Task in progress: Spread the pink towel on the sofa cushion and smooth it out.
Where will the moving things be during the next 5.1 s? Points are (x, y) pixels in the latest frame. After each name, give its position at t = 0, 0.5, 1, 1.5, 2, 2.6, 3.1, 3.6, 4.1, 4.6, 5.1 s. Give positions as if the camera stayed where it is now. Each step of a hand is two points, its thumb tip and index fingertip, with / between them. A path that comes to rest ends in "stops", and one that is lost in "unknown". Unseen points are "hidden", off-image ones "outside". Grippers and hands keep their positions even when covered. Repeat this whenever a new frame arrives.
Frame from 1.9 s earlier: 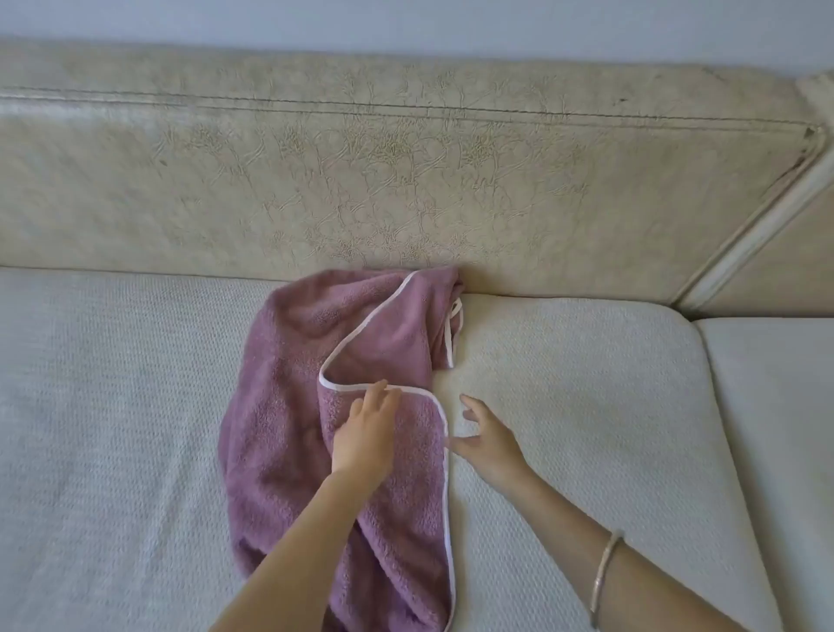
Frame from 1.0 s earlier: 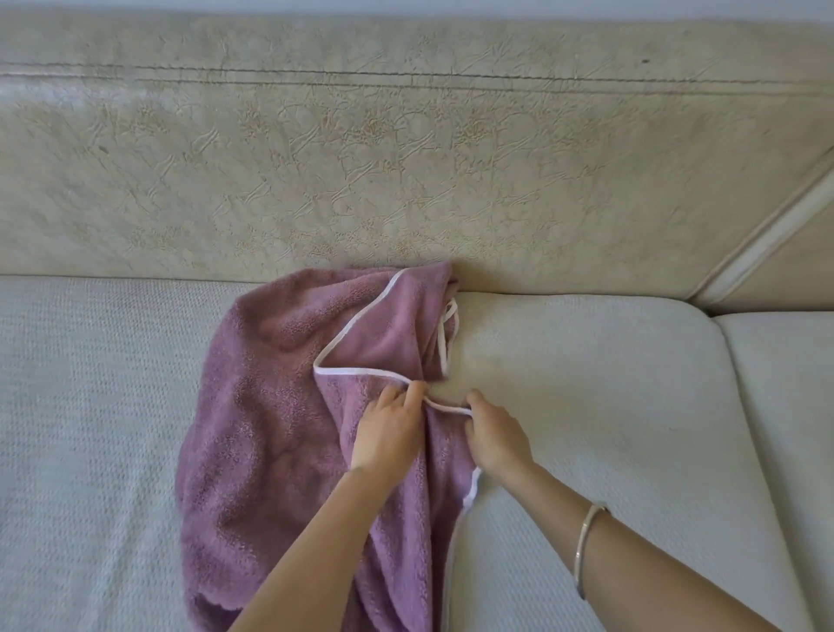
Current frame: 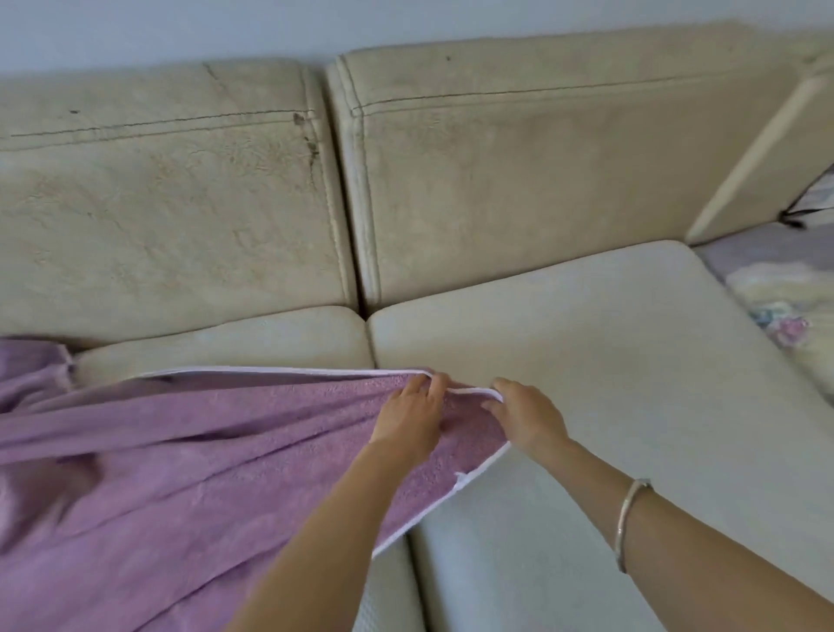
pink towel with white trim: (195, 482) (210, 516) (97, 552) (90, 570) (104, 583) (227, 565) (450, 522) (480, 501) (448, 498) (535, 474) (558, 420)
left hand: (434, 409)/(442, 377) (443, 453)/(450, 448) (359, 513)/(358, 481) (350, 551)/(351, 537) (393, 562)/(398, 563) (475, 528)/(475, 530) (652, 486)/(651, 488) (673, 480)/(661, 460) (623, 484)/(604, 481) (617, 377)/(617, 369) (620, 338)/(606, 346)
right hand: (483, 394)/(492, 401) (492, 481)/(497, 494) (395, 476)/(400, 442) (368, 553)/(370, 522) (448, 521)/(431, 494) (529, 467)/(517, 464) (717, 442)/(698, 437) (718, 409)/(694, 398) (664, 455)/(650, 434) (695, 394)/(679, 379) (681, 323)/(670, 311)

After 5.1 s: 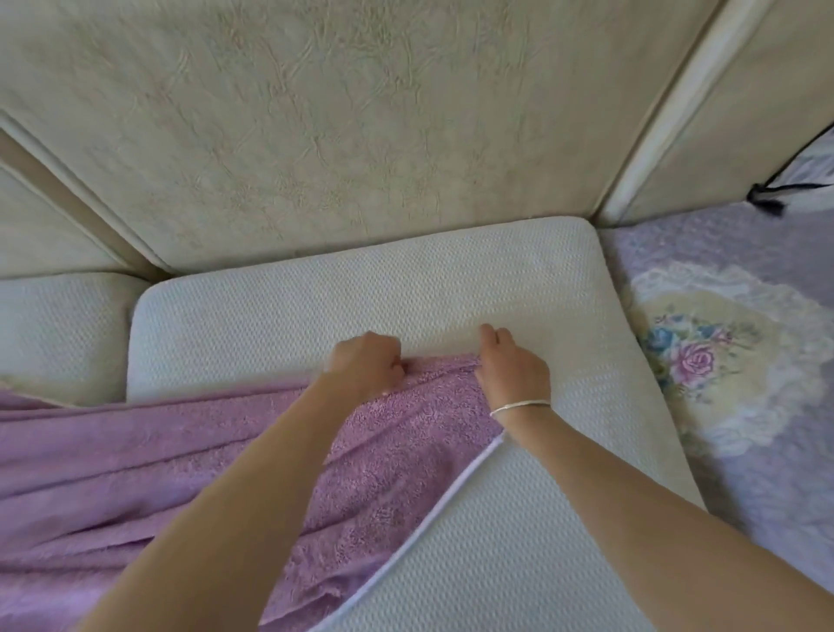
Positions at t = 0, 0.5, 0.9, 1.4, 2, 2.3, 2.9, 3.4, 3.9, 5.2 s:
pink towel with white trim: (169, 489) (168, 404) (133, 434) (2, 471) outside (41, 497) (68, 483) (38, 504) (144, 532) (255, 529)
left hand: (401, 358)/(390, 364) (392, 321)/(382, 261) (344, 407)/(334, 391) outside/(202, 604) outside outside outside outside outside outside
right hand: (487, 347)/(486, 326) (472, 278)/(467, 255) (407, 382)/(391, 360) (221, 583)/(224, 565) (235, 610)/(234, 585) (328, 579)/(335, 561) outside outside outside outside

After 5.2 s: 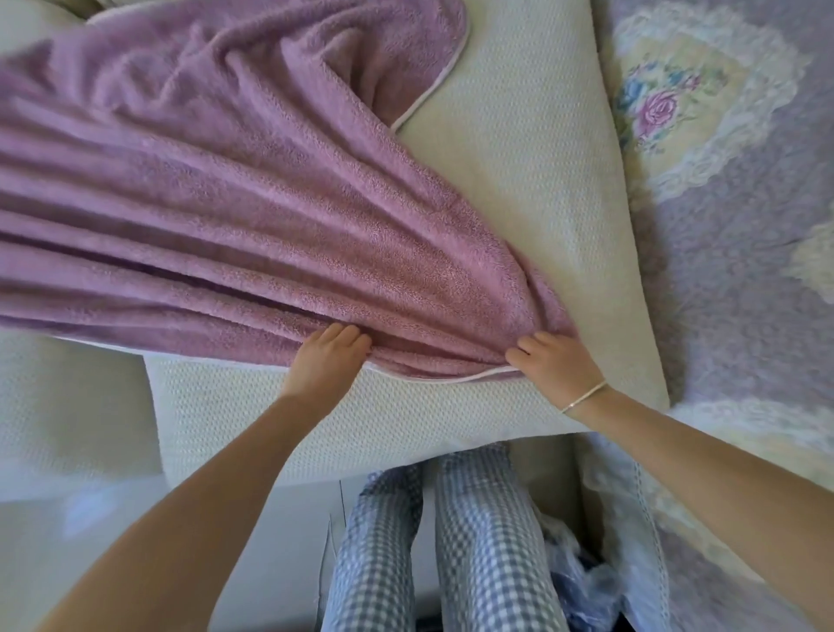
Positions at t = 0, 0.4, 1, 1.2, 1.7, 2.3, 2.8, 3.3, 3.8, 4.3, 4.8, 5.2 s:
pink towel with white trim: (228, 195) (255, 203) (345, 218) (355, 208) (357, 201) (432, 214) (397, 179) (435, 177) (456, 184) (440, 170) (395, 109) (383, 104)
left hand: (350, 370)/(354, 365) (382, 435)/(396, 421) (506, 391)/(503, 382) (535, 335)/(539, 330) (531, 224)/(546, 206) (545, 141)/(542, 147) (460, 108)/(463, 125) (515, 61)/(513, 67) (534, 94)/(538, 84) (525, 66)/(515, 84) (534, 93)/(570, 30) (538, 101)/(568, 29)
right hand: (523, 360)/(525, 372) (577, 369)/(581, 383) (684, 404)/(677, 396) (655, 377)/(664, 365) (605, 258)/(607, 247) (618, 200)/(598, 204) (547, 194)/(546, 201) (598, 159)/(589, 161) (598, 143)/(598, 138) (578, 126)/(587, 127) (572, 123)/(581, 122) (566, 117)/(578, 108)

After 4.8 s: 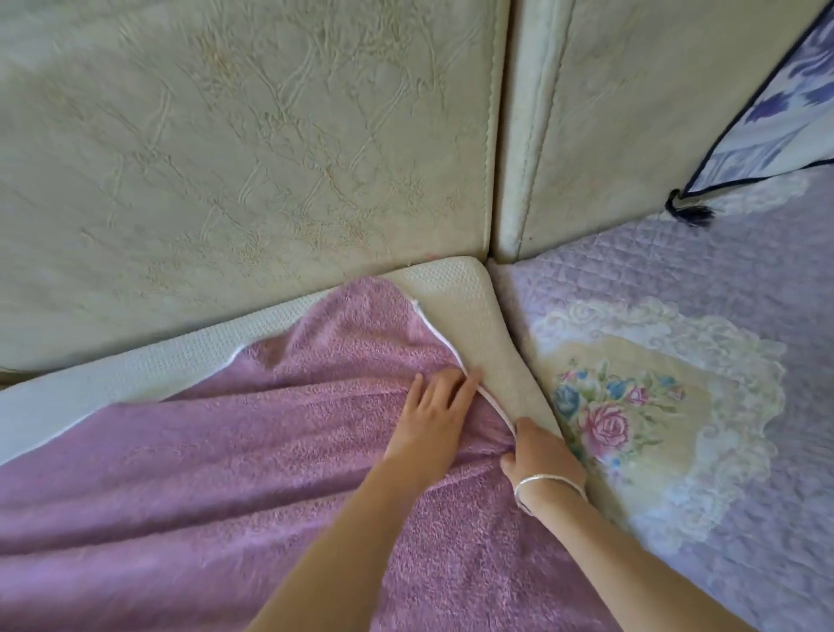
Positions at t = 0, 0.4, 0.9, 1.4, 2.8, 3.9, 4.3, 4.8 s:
pink towel with white trim: (267, 489) (262, 470) (286, 499) (282, 505) (174, 442) (279, 414) (295, 409) (314, 417)
left hand: (447, 420)/(471, 355) (454, 428)/(468, 356) (447, 405)/(470, 353) (459, 400)/(467, 358) (352, 302)/(322, 274) (450, 290)/(446, 288) (469, 317)/(489, 305) (488, 320)/(513, 308)
right hand: (503, 443)/(517, 429) (495, 433)/(511, 411) (496, 437)/(516, 400) (509, 405)/(517, 381) (424, 219)/(425, 210) (470, 249)/(479, 253) (467, 365)/(506, 363) (541, 349)/(536, 362)

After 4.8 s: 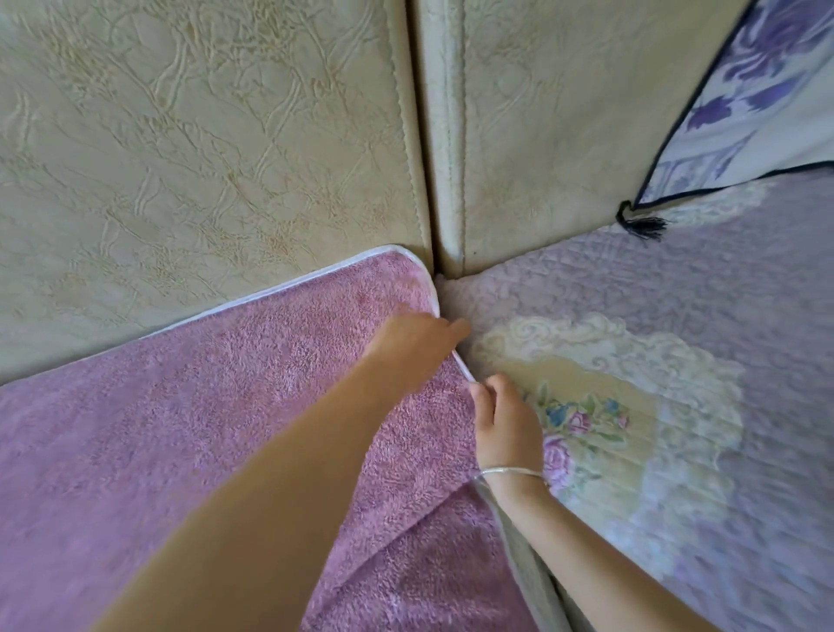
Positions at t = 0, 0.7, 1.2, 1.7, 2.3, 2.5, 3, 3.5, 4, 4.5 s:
pink towel with white trim: (208, 450) (214, 498) (259, 493) (288, 579) outside outside outside outside outside outside
left hand: (421, 338)/(448, 325) (457, 416)/(484, 403) (504, 523)/(518, 518) (524, 583)/(559, 574) outside outside outside outside outside outside
right hand: (475, 370)/(471, 385) (474, 500)/(510, 508) outside outside outside outside outside outside outside outside

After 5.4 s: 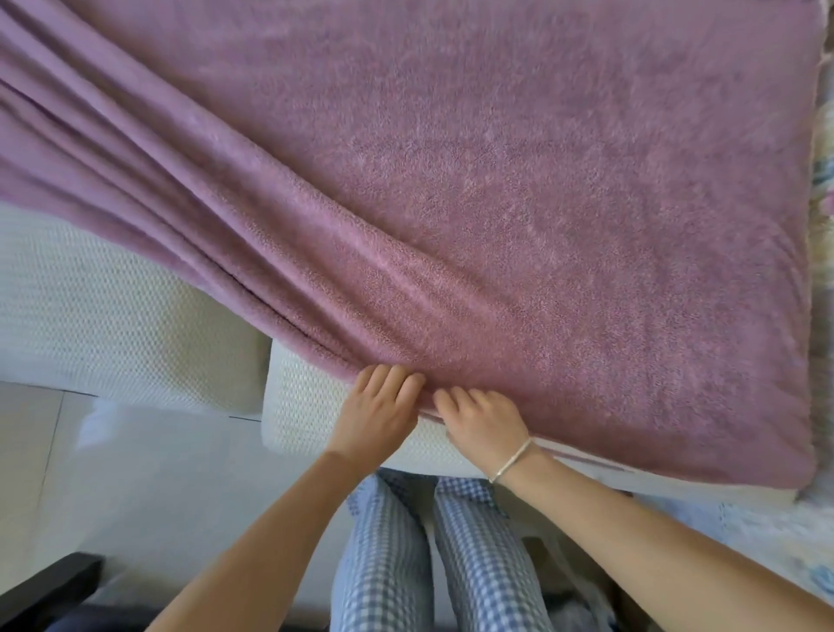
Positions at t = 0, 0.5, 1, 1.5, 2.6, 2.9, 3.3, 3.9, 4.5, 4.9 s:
pink towel with white trim: (430, 195) (390, 195) (377, 213) (298, 194) (212, 153) (205, 166) (162, 153) (59, 153) (43, 150) (57, 159)
left hand: (413, 401)/(416, 386) (351, 411)/(357, 407) (292, 441)/(305, 426) (218, 388)/(218, 398) (59, 306)/(60, 300) (35, 358)/(37, 352) (18, 333)/(14, 328) outside outside outside
right hand: (443, 401)/(448, 410) (412, 435)/(419, 421) (404, 479)/(405, 453) (269, 398)/(274, 401) (178, 375)/(199, 362) (171, 423)/(175, 392) (64, 363)/(56, 344) (9, 376)/(15, 372) outside outside

